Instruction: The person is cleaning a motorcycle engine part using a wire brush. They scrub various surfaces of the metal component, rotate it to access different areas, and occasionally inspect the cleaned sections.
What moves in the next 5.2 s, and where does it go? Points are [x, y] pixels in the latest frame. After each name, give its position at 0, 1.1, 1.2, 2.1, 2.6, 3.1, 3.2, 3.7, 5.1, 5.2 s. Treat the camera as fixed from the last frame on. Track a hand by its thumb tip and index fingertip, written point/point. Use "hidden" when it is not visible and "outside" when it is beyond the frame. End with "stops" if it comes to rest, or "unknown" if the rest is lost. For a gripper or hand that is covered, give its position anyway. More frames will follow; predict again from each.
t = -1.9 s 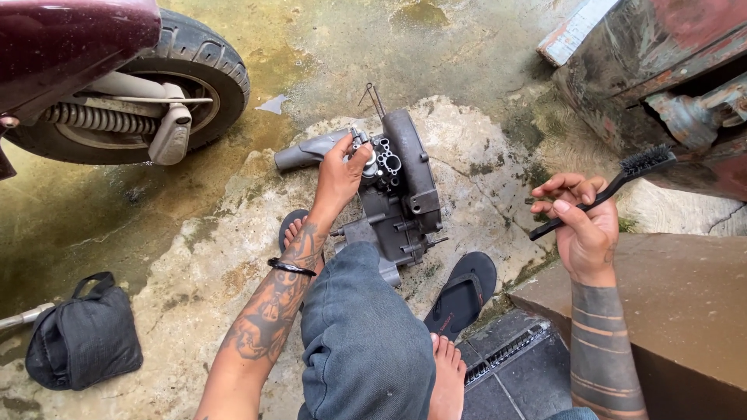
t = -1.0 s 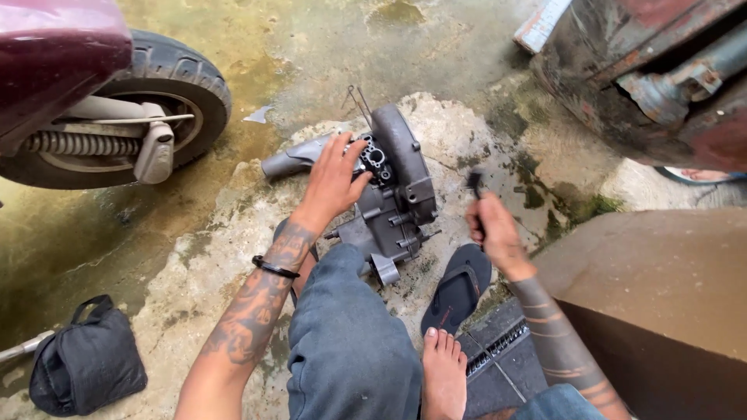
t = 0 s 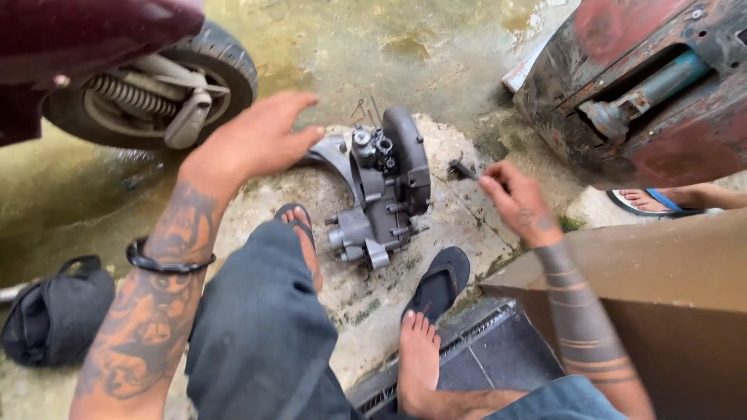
black wire brush: [476, 177] [466, 110] [459, 114] [452, 113] [443, 122] [458, 115] [442, 131] [429, 133] [431, 134] [438, 135]
left hand: [321, 133]/[319, 102] [385, 273]/[381, 244] [390, 284]/[383, 258] [359, 263]/[347, 258] [355, 250]/[346, 218] [355, 246]/[342, 218] [353, 252]/[343, 216] [356, 224]/[343, 226] [350, 237]/[338, 235] [352, 234]/[340, 232]
right hand: [481, 182]/[481, 181] [437, 121]/[452, 115] [428, 119]/[444, 118] [423, 128]/[434, 122] [418, 132]/[425, 133] [422, 130]/[434, 128] [417, 143]/[423, 145] [413, 142]/[423, 128] [409, 148]/[416, 146] [418, 147]/[424, 146]

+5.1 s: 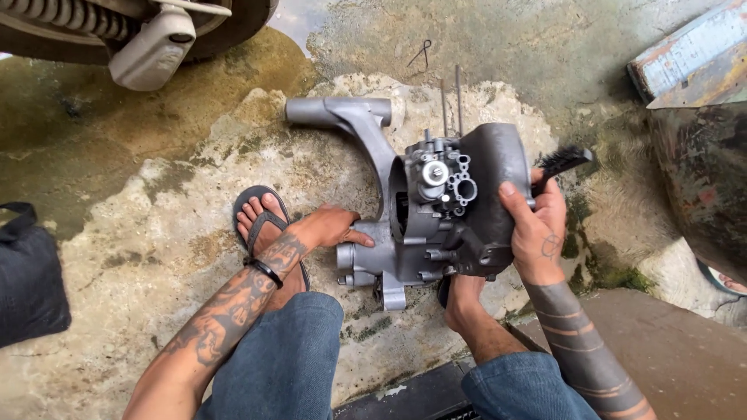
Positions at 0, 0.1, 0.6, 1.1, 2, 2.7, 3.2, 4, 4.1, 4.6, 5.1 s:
black wire brush: [549, 173] [559, 176] [575, 184] [574, 177] [604, 158] [618, 185] [584, 216] [632, 119] [634, 118] [638, 147] [652, 134]
rusty scooter body shell: [704, 163] [704, 163] [704, 163] [704, 163] [704, 163] [704, 163] [704, 163] [704, 163] [704, 163] outside outside
left hand: [373, 246]/[356, 227] [378, 243]/[359, 226] [367, 236]/[359, 206] [345, 244]/[341, 209] [341, 266]/[338, 217] [339, 264]/[335, 217] [341, 266]/[340, 218] [339, 267]/[338, 220] [339, 264]/[334, 217] stops
right hand: [506, 181]/[516, 178] [518, 182]/[526, 180] [541, 174]/[555, 189] [518, 186]/[541, 190] [530, 159]/[559, 167] [546, 173]/[575, 194] [522, 205]/[547, 221] [591, 124]/[623, 125] [616, 118]/[627, 122] [620, 136]/[639, 140] [633, 126]/[652, 102]

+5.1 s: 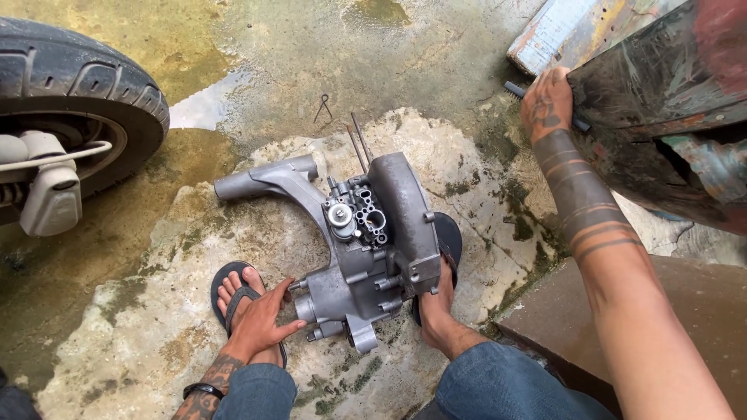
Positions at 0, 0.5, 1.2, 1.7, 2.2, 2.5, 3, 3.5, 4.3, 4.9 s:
black wire brush: [546, 107] [551, 115] [559, 128] [565, 137] [533, 119] [469, 190] [487, 172] [470, 162] [462, 198] [483, 162]
rusty scooter body shell: [665, 105] [671, 103] [665, 116] [670, 119] [602, 119] stops
right hand: [527, 106]/[536, 81] [534, 108]/[542, 87] [571, 115]/[578, 123] [587, 112]/[588, 123] [525, 114]/[534, 122] [459, 183]/[459, 208] [442, 205]/[442, 193] [426, 190]/[429, 179] [430, 217]/[428, 209] [423, 193]/[429, 185]

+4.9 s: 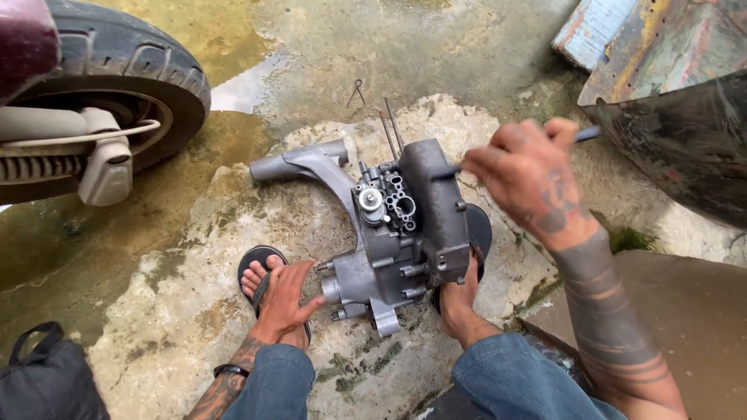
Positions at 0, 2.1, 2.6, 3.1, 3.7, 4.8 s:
black wire brush: [516, 153] [508, 154] [513, 160] [484, 125] [466, 117] [481, 135]
left hand: [323, 299]/[313, 262] outside/[505, 419] [322, 246]/[330, 245] [300, 287]/[299, 287] [291, 311]/[294, 299] [284, 292]/[274, 287]
right hand: [451, 183]/[458, 175] [461, 178]/[469, 160] [457, 191]/[461, 179] [446, 146]/[451, 140] [426, 136]/[432, 133] [442, 159]/[445, 154]

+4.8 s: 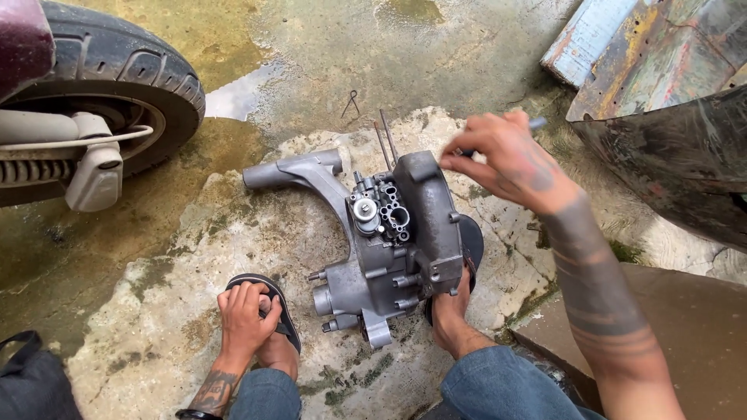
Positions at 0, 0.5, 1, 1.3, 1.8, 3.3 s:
black wire brush: [479, 146] [465, 140] [462, 134] [500, 186] [501, 179] [459, 152]
left hand: [277, 300]/[267, 294] [277, 303]/[262, 295] [280, 302]/[264, 295] [279, 292]/[272, 277] [282, 290]/[264, 281] [289, 282]/[268, 265]
right hand: [441, 169]/[443, 164] [424, 154]/[432, 153] [416, 150]/[426, 150] [448, 217]/[454, 212] [464, 197]/[467, 202] [422, 176]/[432, 172]

